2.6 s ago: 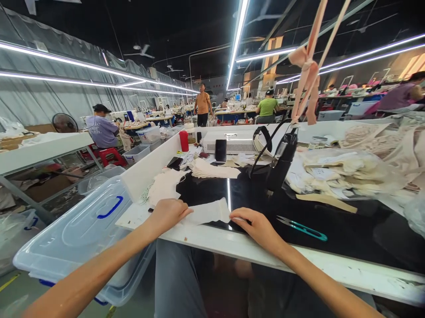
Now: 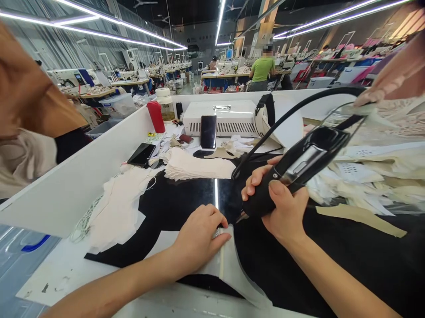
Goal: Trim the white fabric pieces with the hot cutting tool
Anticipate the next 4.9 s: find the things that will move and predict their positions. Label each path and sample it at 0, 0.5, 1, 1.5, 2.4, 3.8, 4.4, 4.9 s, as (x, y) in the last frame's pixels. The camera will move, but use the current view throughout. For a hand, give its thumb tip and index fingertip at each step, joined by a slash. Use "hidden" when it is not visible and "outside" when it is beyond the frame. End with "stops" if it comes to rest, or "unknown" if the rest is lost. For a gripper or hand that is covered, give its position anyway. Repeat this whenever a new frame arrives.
white fabric piece: (219, 263) (218, 263) (216, 263) (215, 264) (175, 255) (176, 256) (177, 257) (175, 246)
black hot cutting tool: (296, 171) (290, 173) (297, 176) (297, 176) (298, 176) (294, 178) (284, 181) (301, 186)
left hand: (226, 234)/(224, 229) (224, 234)/(224, 233) (223, 233)/(223, 238) (220, 235)/(222, 230) (226, 250)/(230, 258) (230, 250)/(235, 251) (232, 250)/(235, 250) (217, 229)/(223, 233)
right hand: (265, 179)/(271, 165) (263, 181)/(265, 167) (270, 187)/(268, 171) (267, 189)/(266, 172) (263, 189)/(267, 173) (257, 188)/(270, 173) (253, 195)/(262, 175) (279, 193)/(287, 171)

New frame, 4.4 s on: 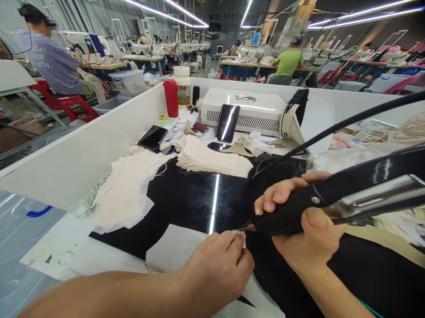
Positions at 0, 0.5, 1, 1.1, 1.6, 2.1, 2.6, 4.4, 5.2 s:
white fabric piece: (181, 247) (178, 236) (193, 226) (193, 226) (192, 227) (191, 225) (190, 225) hidden (205, 263)
black hot cutting tool: (345, 194) (374, 206) outside outside outside outside outside outside (411, 222)
left hand: (241, 251)/(243, 251) (224, 226)/(229, 231) (252, 257)/(245, 261) (248, 254)/(244, 260) (242, 253)/(238, 263) (251, 261)/(244, 263) (249, 264)/(242, 262) unknown
right hand: (301, 205)/(307, 182) (352, 212)/(349, 183) outside/(401, 241) outside/(393, 240) outside/(399, 238) (384, 287)/(378, 234) (361, 269)/(365, 233) (351, 209)/(351, 191) (348, 228)/(334, 203)

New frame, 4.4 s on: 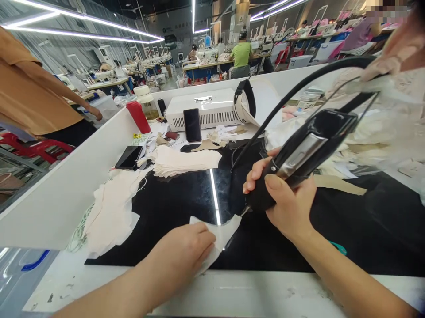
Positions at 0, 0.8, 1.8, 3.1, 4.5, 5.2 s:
white fabric piece: hidden (199, 255) (198, 258) (197, 231) (199, 235) (201, 236)
black hot cutting tool: (302, 159) (292, 169) (294, 173) (305, 174) (316, 175) (310, 181)
right hand: (259, 172)/(269, 158) (254, 186)/(259, 170) (257, 190)/(261, 173) (253, 192)/(271, 185) (270, 193)/(275, 180) (274, 195)/(273, 183)

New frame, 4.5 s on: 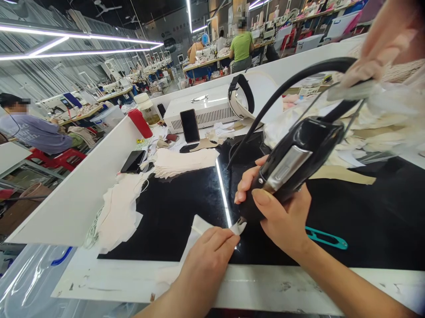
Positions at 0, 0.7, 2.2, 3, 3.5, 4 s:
white fabric piece: (197, 231) (199, 231) (196, 233) (195, 234) (200, 231) (216, 248)
black hot cutting tool: (292, 165) (286, 172) (292, 173) (295, 168) (293, 167) (306, 167)
left hand: (225, 242)/(241, 240) (240, 246)/(246, 241) (225, 241)/(239, 236) (229, 243)/(238, 237) (214, 246)/(236, 240) (213, 238)/(224, 231)
right hand: (247, 186)/(259, 173) (250, 188)/(257, 177) (254, 195)/(260, 182) (254, 187)/(264, 171) (252, 184)/(260, 173) (262, 188)/(267, 167)

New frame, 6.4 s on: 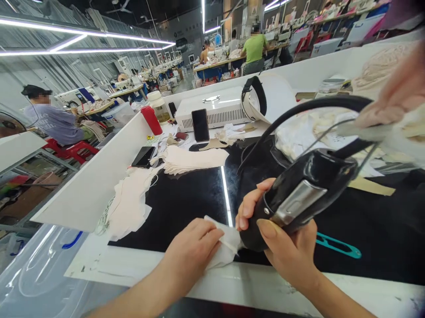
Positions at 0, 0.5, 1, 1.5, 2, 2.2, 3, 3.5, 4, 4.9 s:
white fabric piece: (224, 245) (228, 239) (220, 244) (221, 251) (223, 253) (221, 254) (220, 254) (222, 256) (223, 255) (235, 253)
black hot cutting tool: (299, 196) (291, 200) (297, 182) (298, 224) (267, 199) (248, 176) (248, 174) (253, 179) (263, 180) (279, 186)
left hand: (219, 238)/(224, 238) (217, 242)/(225, 243) (208, 221)/(224, 217) (215, 227)/(225, 226) (215, 230)/(225, 230) (217, 229)/(225, 230) (216, 227)/(226, 227) (216, 230)/(225, 231) (216, 234)/(226, 232) (223, 243)/(229, 245)
right hand: (257, 214)/(260, 194) (256, 213)/(260, 191) (254, 202)/(266, 179) (290, 235)/(288, 198) (256, 195)/(267, 169) (233, 182)/(246, 162) (226, 184)/(241, 165) (234, 189)/(247, 168) (238, 192)/(253, 172) (240, 205)/(255, 181)

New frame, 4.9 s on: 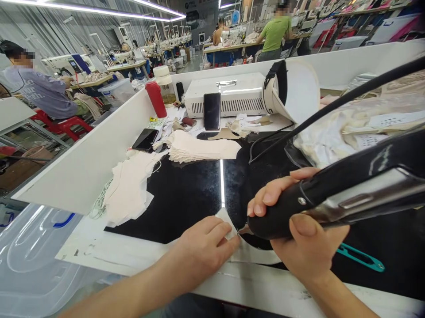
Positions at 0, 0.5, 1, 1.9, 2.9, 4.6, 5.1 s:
white fabric piece: (242, 250) (231, 237) (195, 224) (191, 226) (193, 233) (214, 180) (201, 151)
black hot cutting tool: (342, 190) (359, 212) (355, 200) (354, 220) (354, 201) (349, 152) hidden
left hand: (230, 239)/(236, 241) (218, 229)/(228, 234) (230, 236)/(239, 240) (228, 242)/(238, 242) (238, 250)/(245, 250) (206, 150)/(209, 145) (188, 141)/(184, 137)
right hand: (279, 207)/(294, 180) (329, 228)/(333, 188) (315, 223)/(321, 186) (329, 246)/(320, 198) (313, 230)/(313, 191) unknown

